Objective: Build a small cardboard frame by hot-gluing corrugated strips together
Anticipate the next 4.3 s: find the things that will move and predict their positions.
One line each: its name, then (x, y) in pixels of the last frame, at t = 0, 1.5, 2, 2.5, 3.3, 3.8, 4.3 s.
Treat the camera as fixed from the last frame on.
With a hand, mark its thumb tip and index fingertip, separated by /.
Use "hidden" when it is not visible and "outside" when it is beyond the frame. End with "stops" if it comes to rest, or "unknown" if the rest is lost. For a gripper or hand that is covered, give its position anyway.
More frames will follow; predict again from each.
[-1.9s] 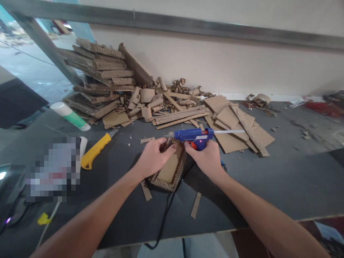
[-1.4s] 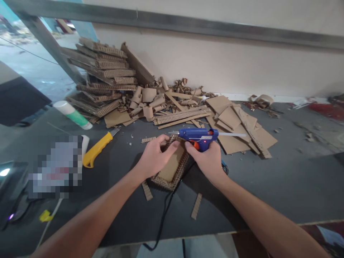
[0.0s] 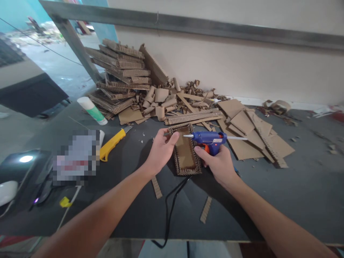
blue hot glue gun: (210, 140) (209, 144) (209, 143) (209, 144) (208, 144) (205, 145) (205, 146)
left hand: (178, 131)/(173, 134) (178, 130)/(177, 137) (179, 130)/(175, 139) (178, 130)/(175, 139) (178, 131)/(172, 139) stops
right hand: (195, 147)/(202, 153) (193, 151)/(205, 162) (193, 151)/(205, 161) (194, 152)/(206, 162) (194, 151)/(205, 161) (193, 153)/(201, 159) (193, 156)/(201, 161)

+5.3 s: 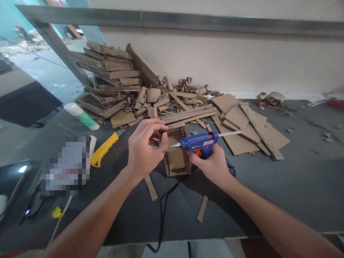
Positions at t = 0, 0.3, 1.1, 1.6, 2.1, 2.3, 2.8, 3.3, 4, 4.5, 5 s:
blue hot glue gun: (200, 143) (199, 143) (196, 149) (194, 149) (192, 150) (192, 150) (193, 145) (197, 141) (199, 138) (196, 141) (202, 144)
rectangular cardboard frame: (176, 152) (176, 152) (172, 157) (171, 159) (171, 163) (172, 163) (176, 162) stops
short corrugated cardboard strip: hidden hidden hidden hidden hidden hidden hidden (154, 140) (154, 140) (155, 141) (165, 158)
left hand: (168, 133)/(168, 132) (165, 133)/(165, 131) (170, 136)/(173, 132) (169, 137)/(171, 134) (165, 137)/(167, 136) (166, 136)/(167, 136) (166, 129)/(166, 127) (156, 130)/(154, 131) (153, 170)/(153, 167) (153, 141)/(154, 143) (173, 156)/(173, 155)
right hand: (190, 152)/(199, 157) (189, 154)/(198, 158) (186, 159)/(199, 166) (185, 159)/(197, 165) (184, 160)/(198, 166) (184, 160)/(197, 166) (183, 156)/(195, 161) (187, 151)/(200, 157) (195, 150)/(205, 153) (191, 152)/(201, 156) (190, 154)/(196, 160)

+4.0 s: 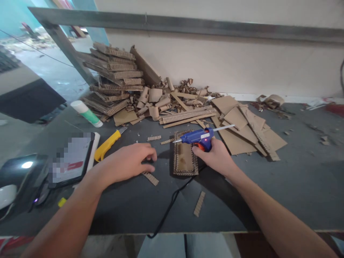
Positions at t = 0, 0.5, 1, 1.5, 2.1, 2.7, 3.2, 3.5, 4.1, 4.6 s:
blue hot glue gun: (198, 137) (195, 140) (201, 142) (195, 146) (194, 148) (197, 142) (215, 130) (207, 133) (203, 134) (207, 132)
rectangular cardboard frame: (185, 154) (185, 154) (185, 154) (185, 154) (185, 154) (185, 154) (185, 154) (185, 154) (177, 164) (180, 162)
short corrugated cardboard strip: (154, 138) (155, 139) (165, 154) hidden hidden hidden (158, 140) hidden hidden hidden
left hand: (154, 167)/(153, 164) (154, 139)/(154, 141) (172, 153)/(173, 152) (178, 157)/(175, 160) (180, 157)/(177, 159) (180, 158)/(184, 158) (163, 140)/(164, 136) (166, 143)/(165, 143) (173, 153)/(162, 161) (180, 158)/(173, 162)
right hand: (194, 148)/(203, 152) (190, 150)/(199, 155) (188, 151)/(194, 158) (183, 155)/(192, 165) (185, 158)/(192, 167) (185, 152)/(189, 164) (200, 136)/(201, 137) (195, 141)/(199, 146) (192, 142)/(194, 141) (192, 141)/(197, 142)

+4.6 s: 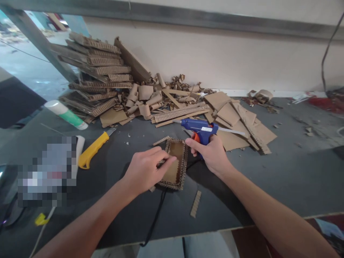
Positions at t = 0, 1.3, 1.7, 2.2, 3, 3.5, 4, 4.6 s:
blue hot glue gun: (200, 130) (196, 133) (190, 137) (198, 133) (193, 132) (196, 134) (193, 136) (191, 136)
rectangular cardboard frame: (174, 164) (170, 164) (173, 165) (178, 163) (174, 157) (171, 153) stops
short corrugated cardboard strip: hidden (138, 143) (145, 146) (154, 152) (150, 149) stops
left hand: (174, 159)/(166, 164) (152, 136)/(151, 138) (169, 152)/(163, 155) (175, 152)/(157, 157) (168, 147)/(165, 149) (165, 143)/(157, 150) stops
right hand: (185, 140)/(191, 141) (184, 141)/(187, 149) (184, 144)/(189, 153) (186, 139)/(190, 150) (183, 144)/(190, 147) (189, 142)/(199, 149) (190, 143)/(196, 149) (193, 144)/(193, 145)

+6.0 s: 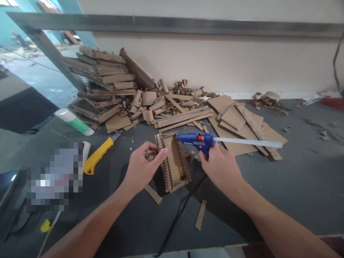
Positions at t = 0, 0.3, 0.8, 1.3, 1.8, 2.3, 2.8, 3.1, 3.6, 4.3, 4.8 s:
blue hot glue gun: (198, 140) (197, 141) (205, 132) (204, 132) (189, 144) (205, 133) (200, 138) (202, 137) (198, 140) (192, 148) (194, 146)
rectangular cardboard frame: (174, 162) (176, 163) (176, 165) (173, 167) (173, 167) (173, 163) (171, 170) (172, 171) (174, 178) (164, 188) (165, 186)
short corrugated cardboard strip: (150, 154) (151, 155) (157, 151) (166, 153) (178, 155) (177, 148) (180, 147) (182, 147) (182, 149) (174, 158) (174, 156)
left hand: (167, 149)/(157, 157) (168, 149)/(158, 157) (165, 150)/(158, 149) (158, 151)/(162, 150) (177, 165)/(173, 157) (169, 154)/(163, 150) (170, 155)/(165, 157) (173, 156)/(164, 157) (174, 164)/(171, 149) (177, 158)/(174, 166) (177, 159)/(178, 159)
right hand: (203, 150)/(203, 148) (204, 150)/(203, 146) (196, 141)/(204, 147) (192, 142)/(200, 148) (176, 168)/(184, 162) (185, 152)/(192, 151) (188, 150)/(194, 149) (192, 150)/(198, 150) (191, 154)/(197, 152) (183, 162)/(191, 162) (180, 159)/(191, 160)

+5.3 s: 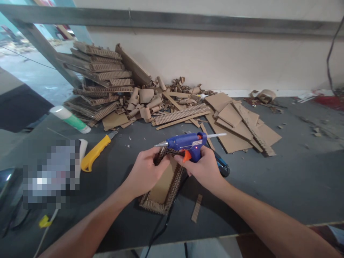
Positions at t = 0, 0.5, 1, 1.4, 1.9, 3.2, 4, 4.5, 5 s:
blue hot glue gun: (188, 144) (190, 143) (190, 142) (197, 137) (212, 129) (223, 124) (227, 166) (220, 182) (250, 171)
rectangular cardboard frame: (162, 183) (163, 181) (162, 183) (162, 174) (150, 160) (144, 152) (158, 157) stops
short corrugated cardboard strip: (171, 154) (172, 152) (171, 152) (168, 145) (151, 134) (147, 132) (163, 144) stops
left hand: (170, 155)/(169, 162) (170, 155)/(169, 161) (174, 153)/(172, 159) (168, 146)/(163, 154) (151, 135)/(151, 142) (149, 135)/(147, 136) (208, 194)/(218, 188) (190, 185)/(197, 189) (135, 124)/(140, 129)
right hand: (176, 158)/(184, 158) (175, 157)/(183, 156) (174, 158)/(184, 156) (180, 147)/(182, 145) (192, 138)/(197, 137) (202, 136)/(210, 135) (205, 192)/(210, 173) (202, 219)/(194, 183) (224, 177)/(223, 172)

